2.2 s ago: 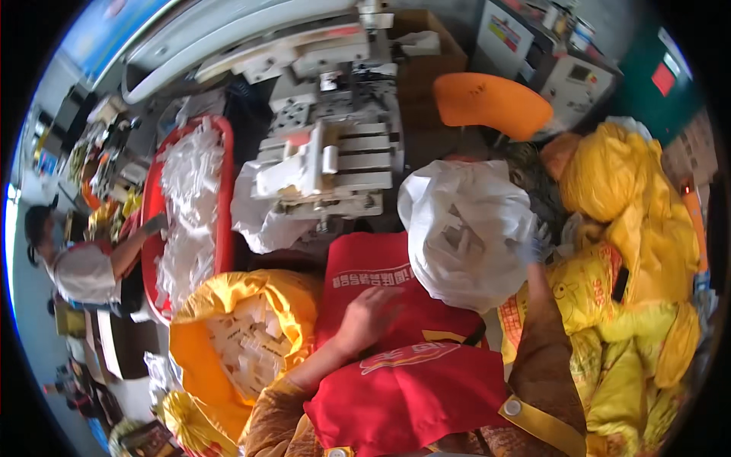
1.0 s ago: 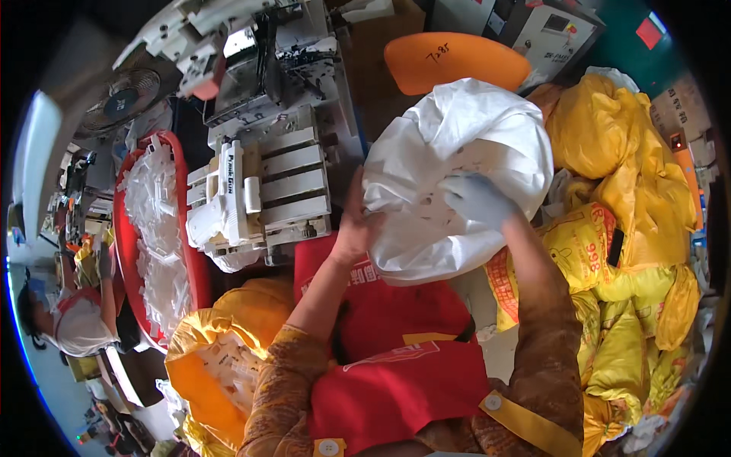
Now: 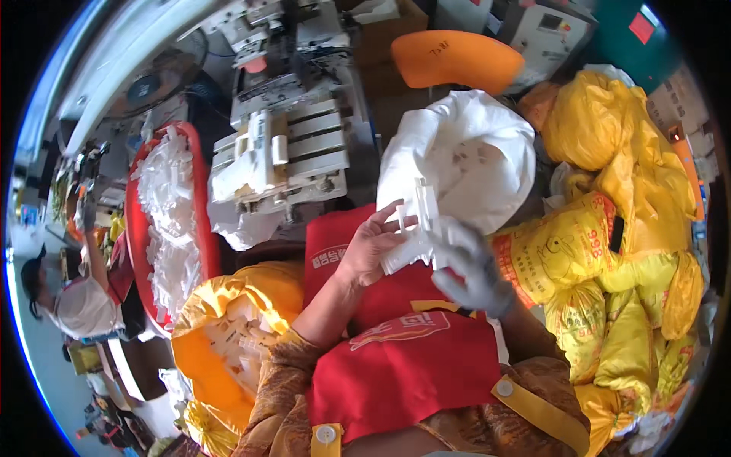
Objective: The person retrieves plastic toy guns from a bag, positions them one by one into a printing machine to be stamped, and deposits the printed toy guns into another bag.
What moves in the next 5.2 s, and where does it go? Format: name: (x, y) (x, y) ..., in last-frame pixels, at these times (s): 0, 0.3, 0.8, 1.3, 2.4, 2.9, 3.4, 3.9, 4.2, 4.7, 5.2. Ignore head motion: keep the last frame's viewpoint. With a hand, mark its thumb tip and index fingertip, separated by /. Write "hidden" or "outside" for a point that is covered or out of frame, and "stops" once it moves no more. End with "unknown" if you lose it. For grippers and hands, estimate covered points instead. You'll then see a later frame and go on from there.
white woven sack: (459, 166) (459, 166) (459, 166) (459, 166) (459, 166) (459, 166) (434, 180) stops
white plastic toy gun: (249, 162) (249, 162) (249, 162) (249, 162) (199, 325) hidden hidden hidden hidden hidden hidden
white plastic toy gun: (420, 232) (380, 258) (370, 274) (374, 306) (254, 160) (250, 165) (250, 165) (250, 165) (250, 165) (250, 165) (229, 179)
white plastic toy gun: hidden hidden hidden hidden hidden hidden hidden (449, 177) (420, 216) (410, 218) (317, 127)
left hand: (406, 239)/(409, 203) (363, 265)/(375, 230) (351, 282)/(364, 251) (285, 251)/(287, 239) (187, 343)/(189, 341) (277, 289)/(277, 278) (391, 211)/(392, 191) (426, 205)/(415, 180) (402, 217)/(405, 210) (285, 226)/(283, 215) (199, 194)/(201, 199)
right hand: (433, 278)/(424, 246) (409, 289)/(394, 260) (406, 293)/(386, 269) (405, 301)/(387, 285) (282, 161)/(258, 147) (428, 182)/(431, 163) (442, 167)/(447, 156) (455, 163)/(451, 156) (446, 231)/(442, 203) (441, 235)/(436, 202) (366, 145)/(356, 113)

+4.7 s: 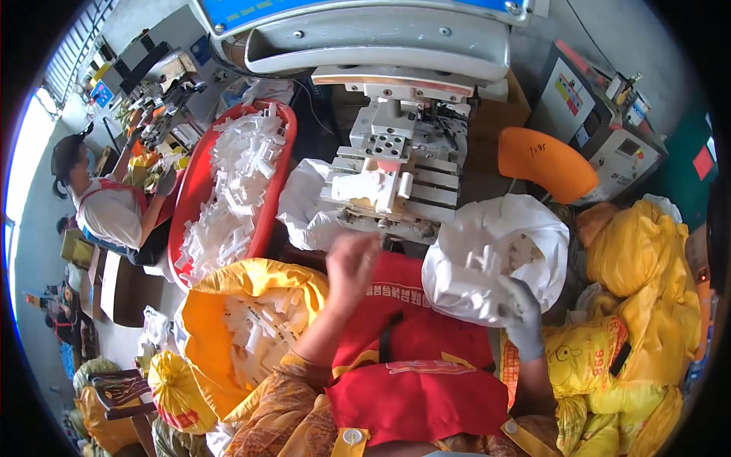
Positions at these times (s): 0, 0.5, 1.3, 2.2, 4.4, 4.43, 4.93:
white plastic toy gun: (368, 186) (346, 185) hidden hidden hidden hidden hidden
white plastic toy gun: (480, 283) (444, 181) (371, 181) (371, 181) hidden hidden hidden
left hand: (379, 247)/(380, 238) (313, 182)/(312, 187) (271, 283)/(269, 282) (323, 284)/(325, 280) (260, 280)/(257, 279) (266, 281)/(263, 279) (326, 282)/(325, 280)
right hand: (497, 306)/(503, 278) (474, 214)/(477, 185) (488, 250)/(486, 250) (487, 283)/(489, 282) (486, 255)/(484, 250) (491, 252)/(489, 248) (488, 251)/(501, 249)

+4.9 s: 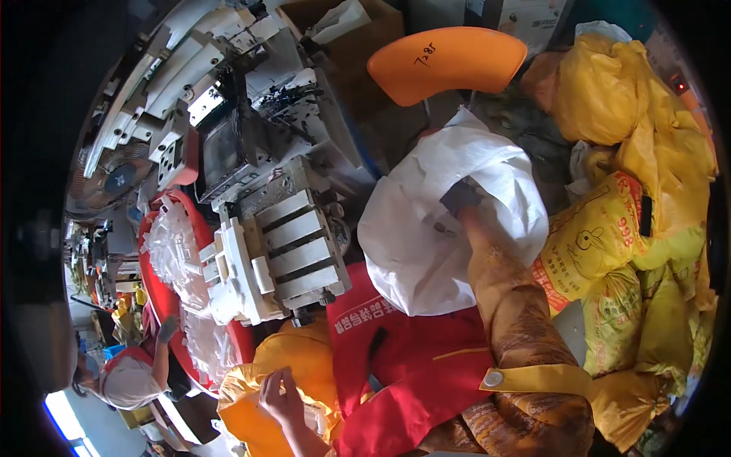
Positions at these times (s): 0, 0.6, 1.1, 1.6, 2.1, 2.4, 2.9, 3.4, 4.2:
white plastic toy gun: (236, 278) (236, 278) (236, 278) (245, 270) (244, 404) hidden hidden hidden hidden
white plastic toy gun: hidden (424, 311) (351, 383) (339, 263) (232, 293) (235, 290) (232, 290) (232, 290) hidden
left hand: (288, 371)/(287, 369) (432, 318)/(439, 309) (325, 352)/(337, 341) (213, 277)/(218, 281) (230, 419)/(233, 418) (320, 430)/(315, 408) outside/(525, 453) outside (426, 320)/(429, 294)
right hand: (443, 195)/(457, 181) (465, 317)/(459, 296) (412, 357)/(379, 348) (417, 251)/(398, 212) (274, 274)/(246, 262) (295, 272)/(262, 255) (483, 269)/(478, 258) (450, 199)/(454, 188) (464, 275)/(470, 268)

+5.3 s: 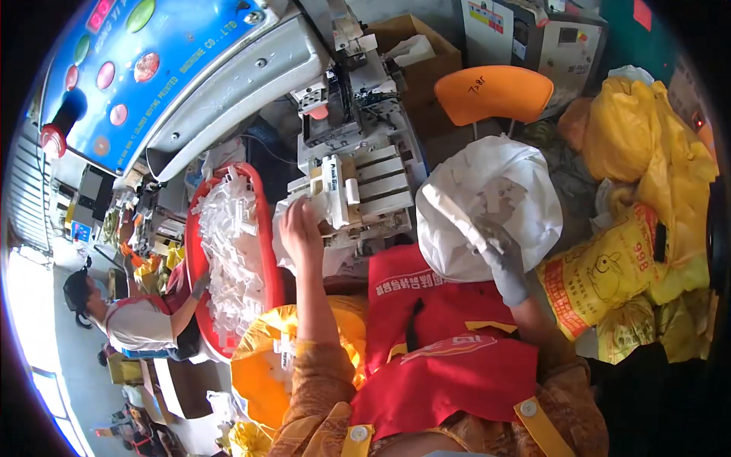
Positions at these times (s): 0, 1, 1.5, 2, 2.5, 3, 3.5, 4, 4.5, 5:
white plastic toy gun: (326, 197) (310, 324) (307, 360) (293, 350) stops
white plastic toy gun: (455, 217) (315, 191) (342, 320) (486, 234) (402, 269) (411, 265) (421, 259) (433, 252) (339, 196) (411, 302)
left hand: (305, 210)/(302, 203) (257, 348)/(260, 352) (277, 384)/(280, 384) (521, 407)/(541, 372) (507, 375)/(512, 339) (496, 389)/(507, 353) (567, 425)/(586, 374) (446, 349)/(453, 339) (361, 310)/(367, 301) (351, 309)/(364, 294)
right hand: (481, 243)/(477, 223) (328, 201)/(324, 192) (389, 310)/(357, 297) (470, 247)/(465, 228) (379, 267)/(372, 246) (404, 267)/(397, 246) (439, 283)/(431, 267) (458, 268)/(442, 243) (372, 187)/(346, 177) (453, 300)/(424, 283)

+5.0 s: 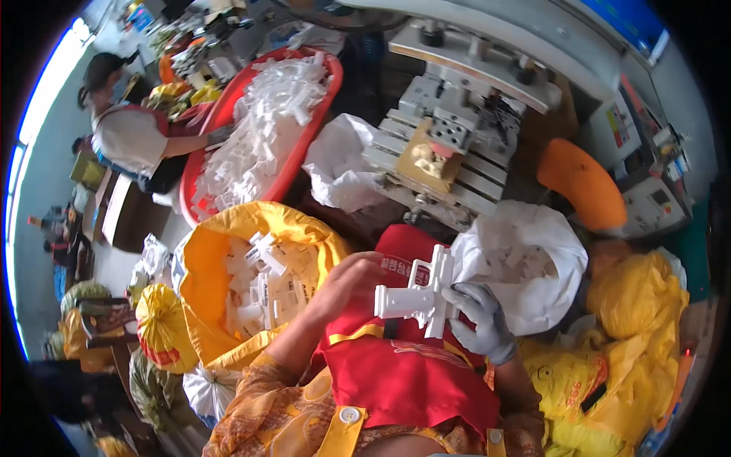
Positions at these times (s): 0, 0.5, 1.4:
white plastic toy gun: (423, 295) (427, 202) (441, 152)
left hand: (363, 262)/(380, 256) (390, 204)/(393, 194) (427, 145)/(425, 139)
right hand: (455, 318)/(449, 289) (455, 226)/(446, 197) (455, 175)/(452, 148)

